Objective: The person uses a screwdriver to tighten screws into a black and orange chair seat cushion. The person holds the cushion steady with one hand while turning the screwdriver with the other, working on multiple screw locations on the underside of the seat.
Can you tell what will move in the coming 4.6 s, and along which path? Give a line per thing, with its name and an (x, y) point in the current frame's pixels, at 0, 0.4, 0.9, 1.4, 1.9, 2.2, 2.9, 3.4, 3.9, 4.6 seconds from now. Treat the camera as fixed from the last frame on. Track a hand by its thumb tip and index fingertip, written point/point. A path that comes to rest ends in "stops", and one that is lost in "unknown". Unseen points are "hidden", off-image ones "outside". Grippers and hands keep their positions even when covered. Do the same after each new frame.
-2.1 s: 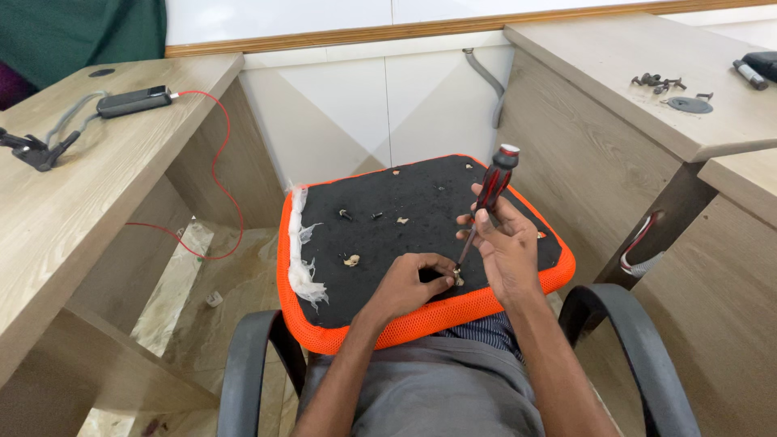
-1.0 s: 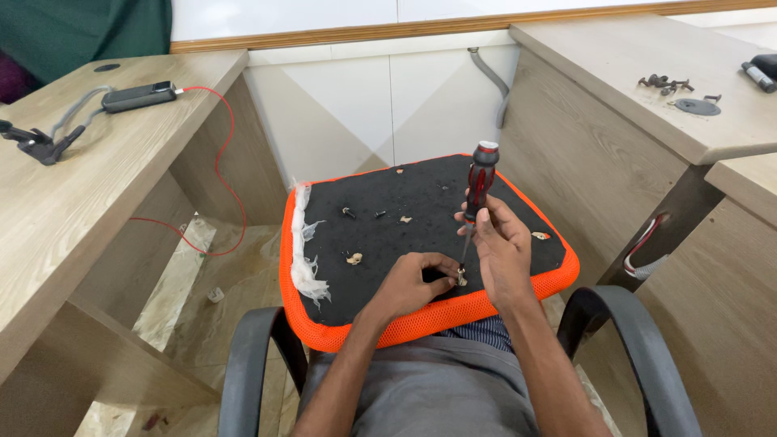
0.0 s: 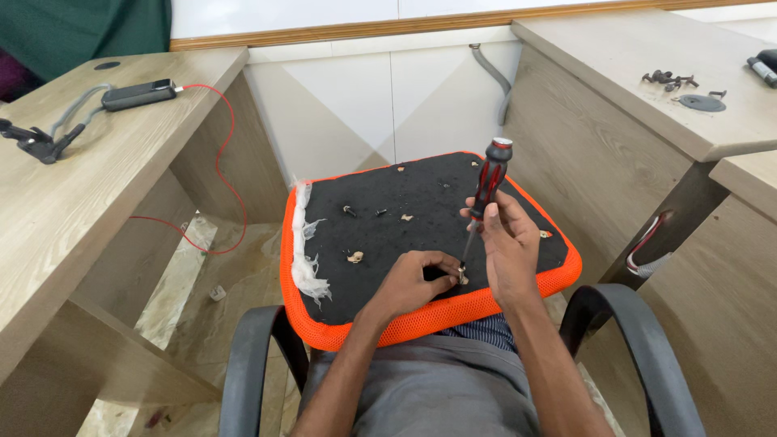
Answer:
right hand: (490, 206)/(480, 189) (487, 205)/(477, 188) (480, 208)/(468, 190) (471, 209)/(468, 188) (482, 206)/(469, 193) (471, 208)/(466, 190) (489, 207)/(473, 195) stops

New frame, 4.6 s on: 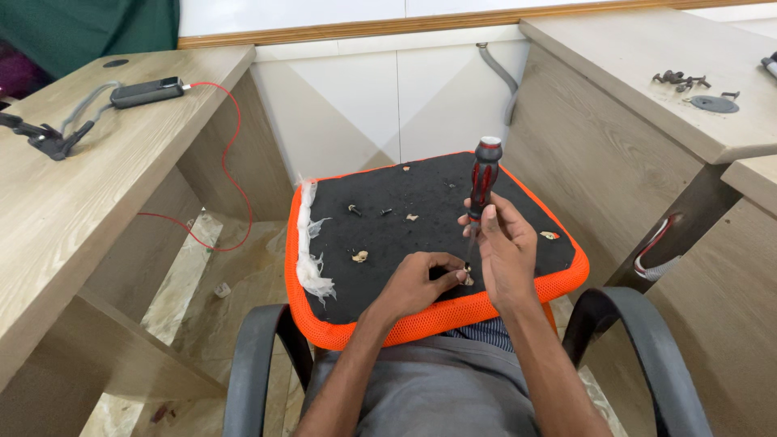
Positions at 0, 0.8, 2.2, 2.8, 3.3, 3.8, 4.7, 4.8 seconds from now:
right hand: (489, 209)/(478, 191) (480, 212)/(479, 191) (470, 216)/(468, 196) (490, 209)/(479, 191) (492, 207)/(481, 189) (495, 208)/(485, 186) (476, 209)/(477, 184) (472, 212)/(476, 184)

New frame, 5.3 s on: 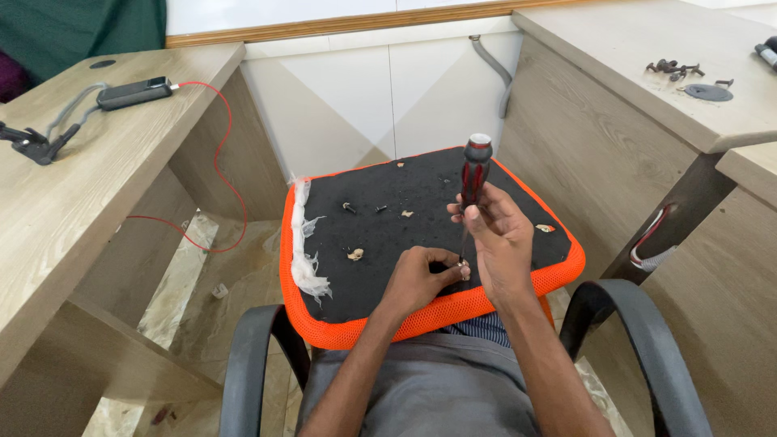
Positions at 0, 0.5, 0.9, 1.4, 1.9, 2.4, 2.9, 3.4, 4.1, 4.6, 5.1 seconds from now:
red and black screwdriver: (470, 195) (475, 195) (517, 183) (506, 205) (481, 225) (451, 236) (496, 222) (563, 238) (554, 217) (545, 234) (549, 194)
long silver screw: (461, 265) (462, 264) (461, 263) (425, 237) (382, 245) (373, 225) (358, 192) stops
left hand: (466, 273)/(463, 270) (468, 271)/(464, 266) (465, 267)/(462, 268) (427, 243)/(422, 244) (380, 247)/(373, 245) (405, 248)/(393, 239) (451, 338)/(445, 271) (442, 334)/(444, 277) (379, 261)/(385, 240) (333, 241)/(331, 236) (331, 242)/(332, 237)
right hand: (469, 208)/(470, 181) (484, 200)/(475, 179) (527, 188)/(525, 171) (500, 208)/(513, 198) (470, 225)/(474, 216) (442, 248)/(442, 228) (485, 213)/(492, 212) (534, 212)/(541, 219) (531, 223)/(560, 241) (525, 240)/(554, 266) (527, 197)/(548, 217)

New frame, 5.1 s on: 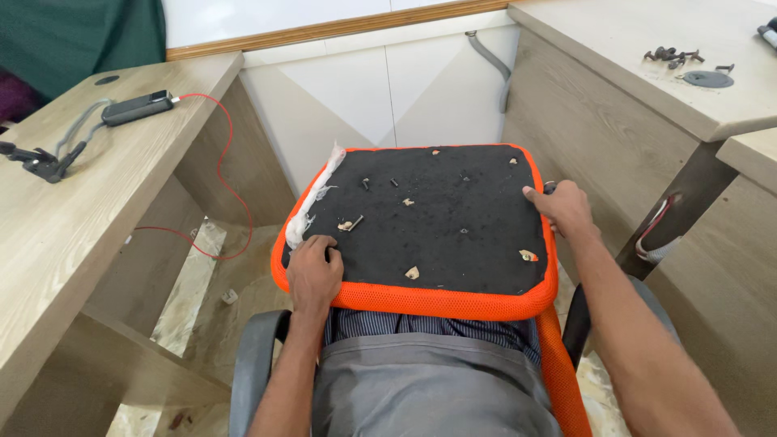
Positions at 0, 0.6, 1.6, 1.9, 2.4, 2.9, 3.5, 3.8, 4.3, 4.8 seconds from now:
red and black screwdriver: (550, 189) (574, 208) (594, 226) (602, 234) (602, 241) (602, 231) (602, 232) (572, 213) (472, 189) (494, 207)
left hand: (331, 249)/(332, 243) (341, 261)/(342, 252) (343, 245)/(284, 251) (356, 246)/(324, 243) (339, 247)/(307, 242) (342, 245)/(308, 254) (340, 242)/(303, 232) (338, 239)/(298, 230) (405, 242)/(412, 234) (414, 256)/(422, 249)
right hand: (528, 193)/(550, 212) (534, 200)/(572, 209) (547, 212)/(577, 220) (548, 224)/(572, 241) (541, 240)/(560, 258) (549, 205)/(573, 212) (560, 231)/(593, 244) (547, 222)/(580, 213) (443, 181)/(463, 192) (468, 179)/(473, 202)

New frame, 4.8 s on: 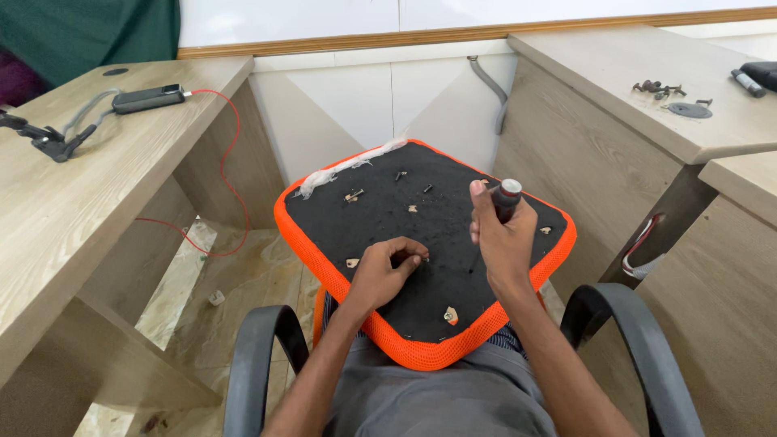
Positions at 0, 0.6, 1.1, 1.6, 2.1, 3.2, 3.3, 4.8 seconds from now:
red and black screwdriver: (499, 212) (486, 233) (482, 236) (452, 237) (457, 227) (444, 232) stops
silver screw: (449, 316) (448, 309) (446, 306) (444, 300) (445, 295) stops
left hand: (416, 258)/(424, 252) (414, 282)/(425, 271) (412, 282)/(420, 275) (411, 273)/(420, 266) (442, 277)/(448, 268) (437, 281)/(442, 275) stops
right hand: (477, 184)/(479, 207) (461, 206)/(480, 234) (454, 211)/(471, 238) (448, 217)/(439, 213) (452, 221)/(447, 201) (459, 224)/(441, 213) (448, 226)/(435, 211) (461, 220)/(438, 211)

